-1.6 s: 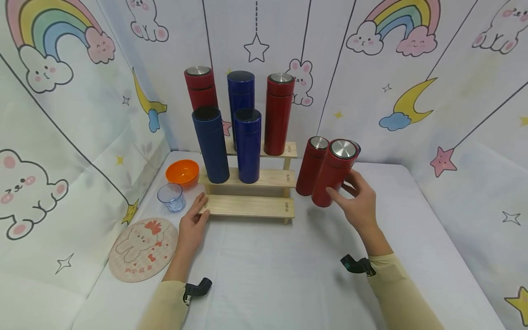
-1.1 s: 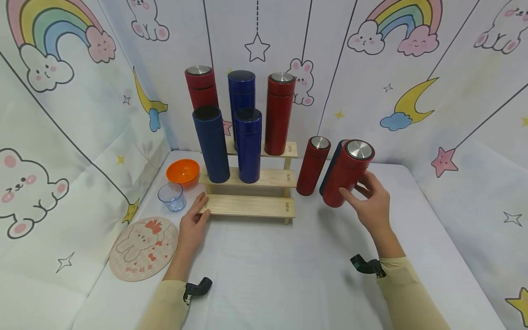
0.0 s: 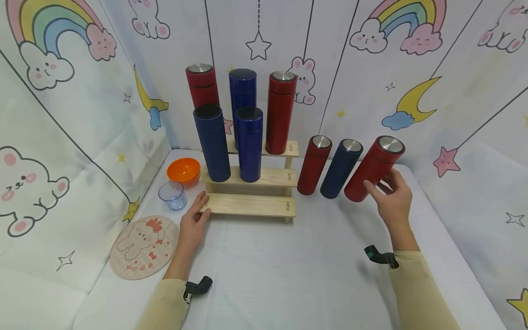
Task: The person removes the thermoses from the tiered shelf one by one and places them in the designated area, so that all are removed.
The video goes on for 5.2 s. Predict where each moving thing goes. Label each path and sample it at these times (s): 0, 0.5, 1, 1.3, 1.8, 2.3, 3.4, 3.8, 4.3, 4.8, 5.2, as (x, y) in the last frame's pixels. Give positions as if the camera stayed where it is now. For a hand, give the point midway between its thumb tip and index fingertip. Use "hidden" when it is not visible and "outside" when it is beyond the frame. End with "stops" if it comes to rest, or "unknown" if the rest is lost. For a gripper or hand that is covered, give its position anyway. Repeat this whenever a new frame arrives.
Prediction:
right hand: (377, 171) (380, 168) (375, 170) (372, 172) (371, 172) (371, 173) (389, 164) (395, 160) (372, 158) (354, 158) (342, 158)

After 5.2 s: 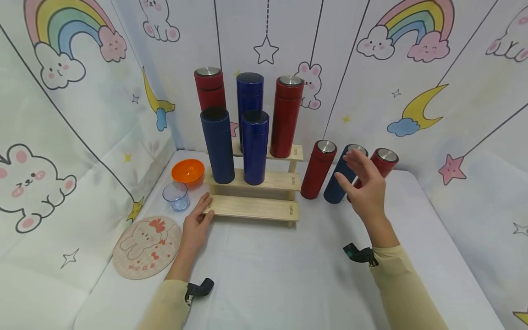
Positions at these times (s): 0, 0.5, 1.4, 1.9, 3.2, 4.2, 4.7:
right hand: (347, 162) (331, 160) (304, 158) (293, 157) (273, 153) (262, 150) (259, 151)

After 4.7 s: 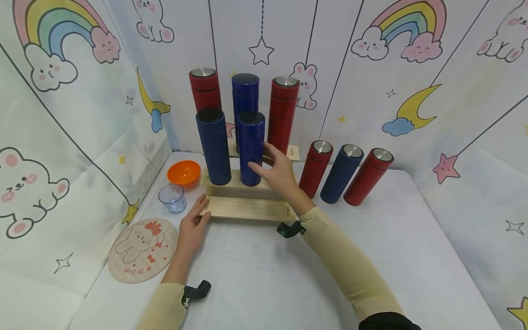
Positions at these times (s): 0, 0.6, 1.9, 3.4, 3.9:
glossy blue thermos with black lid: (251, 149) (251, 149) (255, 150) (266, 151) (270, 153)
right hand: (255, 152) (254, 152) (259, 153) (269, 156) (273, 158)

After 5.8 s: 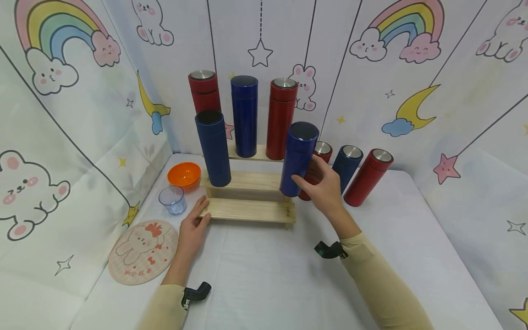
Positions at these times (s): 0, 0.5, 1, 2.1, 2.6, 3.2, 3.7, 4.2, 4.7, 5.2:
glossy blue thermos with black lid: (298, 159) (305, 161) (313, 163) (321, 167) (323, 174) (321, 182) (320, 186) (319, 189) stops
right hand: (301, 165) (308, 166) (317, 167) (326, 173) (327, 178) (325, 186) (324, 190) (324, 194) (322, 196) (320, 197)

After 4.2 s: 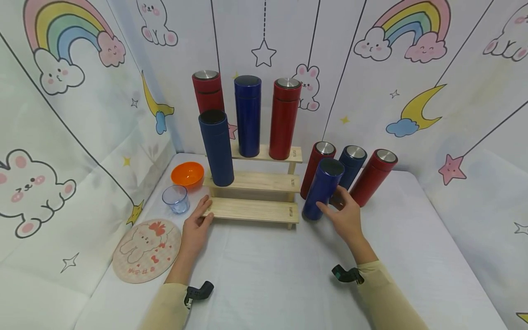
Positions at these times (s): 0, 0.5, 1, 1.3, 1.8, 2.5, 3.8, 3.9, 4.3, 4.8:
glossy blue thermos with black lid: (322, 190) (321, 192) (320, 193) (320, 194) (320, 195) (321, 197) stops
right hand: (327, 194) (325, 196) (323, 197) (324, 198) (324, 199) (325, 199) (341, 180) (342, 178) (343, 169) (338, 161)

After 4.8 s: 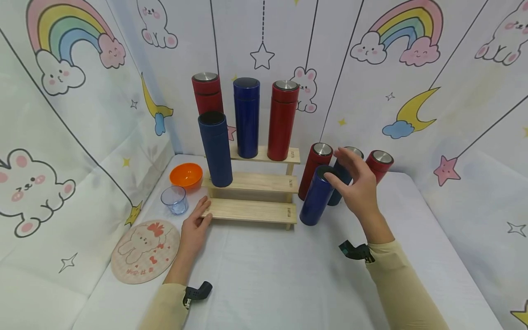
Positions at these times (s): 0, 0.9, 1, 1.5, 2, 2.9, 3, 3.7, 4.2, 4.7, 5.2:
right hand: (336, 162) (311, 158) (307, 159) (290, 161) (274, 161) (253, 160) (252, 160) (242, 157) (232, 157) (226, 156) (221, 157)

